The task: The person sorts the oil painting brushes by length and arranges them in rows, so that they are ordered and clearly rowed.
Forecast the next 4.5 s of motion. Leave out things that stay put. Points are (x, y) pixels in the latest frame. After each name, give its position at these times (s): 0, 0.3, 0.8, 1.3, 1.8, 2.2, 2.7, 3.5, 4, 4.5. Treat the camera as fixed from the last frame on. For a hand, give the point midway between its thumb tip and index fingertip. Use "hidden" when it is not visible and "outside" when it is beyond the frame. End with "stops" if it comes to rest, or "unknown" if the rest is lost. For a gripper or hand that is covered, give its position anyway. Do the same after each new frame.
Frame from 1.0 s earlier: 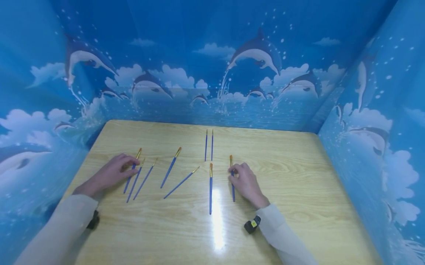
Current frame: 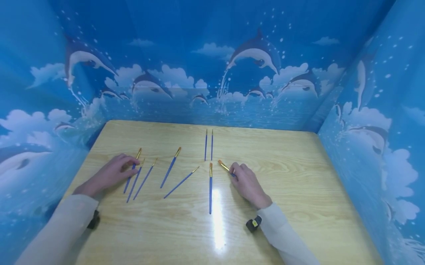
blue paintbrush with wide flat tip: (234, 175) (234, 175) (229, 183) (223, 187) (220, 187) stops
long blue paintbrush with gold ferrule: (132, 171) (132, 171) (132, 171) (132, 171) (132, 171) (132, 171) (132, 171) (126, 165) (124, 162) (133, 156)
left hand: (139, 167) (139, 167) (139, 167) (139, 167) (138, 167) (139, 167) (139, 167) (132, 163) (129, 164) (136, 158)
right hand: (230, 176) (230, 176) (225, 180) (219, 183) (215, 183) stops

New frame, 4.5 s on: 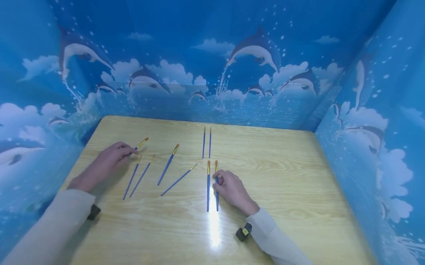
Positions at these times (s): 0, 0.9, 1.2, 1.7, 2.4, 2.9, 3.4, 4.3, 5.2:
long blue paintbrush with gold ferrule: (129, 153) (175, 177) (188, 182) (199, 184) stops
left hand: (133, 156) (177, 171) (192, 177) (202, 183) (203, 183) (198, 175) (182, 177) (176, 179) (176, 179)

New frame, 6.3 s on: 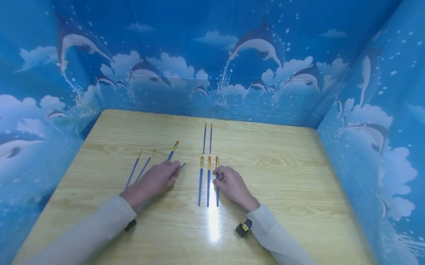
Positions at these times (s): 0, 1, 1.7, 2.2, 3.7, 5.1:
thin blue paintbrush with fine tip: (177, 170) (188, 138) (192, 130) (196, 136) stops
left hand: (175, 177) (189, 145) (192, 134) (197, 139) (199, 139) (178, 153)

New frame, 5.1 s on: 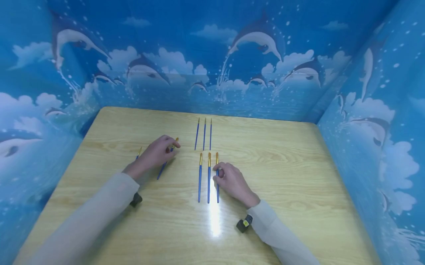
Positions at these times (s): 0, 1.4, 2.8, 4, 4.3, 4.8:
long blue paintbrush with broad tip: (167, 158) (166, 161) (169, 157) (187, 174) (189, 177) (190, 176)
left hand: (178, 150) (170, 159) (174, 156) (190, 172) (194, 177) (194, 177)

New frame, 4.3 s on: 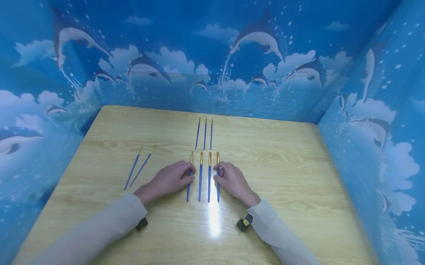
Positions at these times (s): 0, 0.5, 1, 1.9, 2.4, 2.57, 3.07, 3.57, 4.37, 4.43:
thin blue paintbrush with small tip: (143, 166) (143, 166) (143, 166) (143, 166) (143, 166) (143, 166) (147, 168) (153, 168) (156, 164) (156, 164)
left hand: (195, 176) (195, 177) (195, 175) (156, 157) (143, 159) (143, 161) (150, 164) (156, 166) (159, 162) (160, 161)

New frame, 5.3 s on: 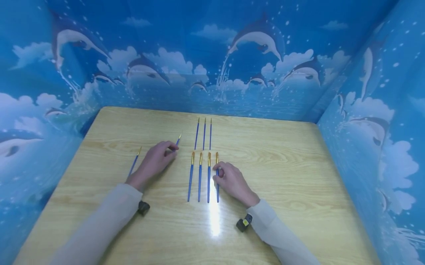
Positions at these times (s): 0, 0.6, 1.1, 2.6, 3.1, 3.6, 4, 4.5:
thin blue paintbrush with small tip: (174, 150) (182, 136) (184, 129) (191, 132) stops
left hand: (176, 151) (183, 138) (184, 133) (190, 134) (189, 133) (179, 140) (164, 144) (144, 151)

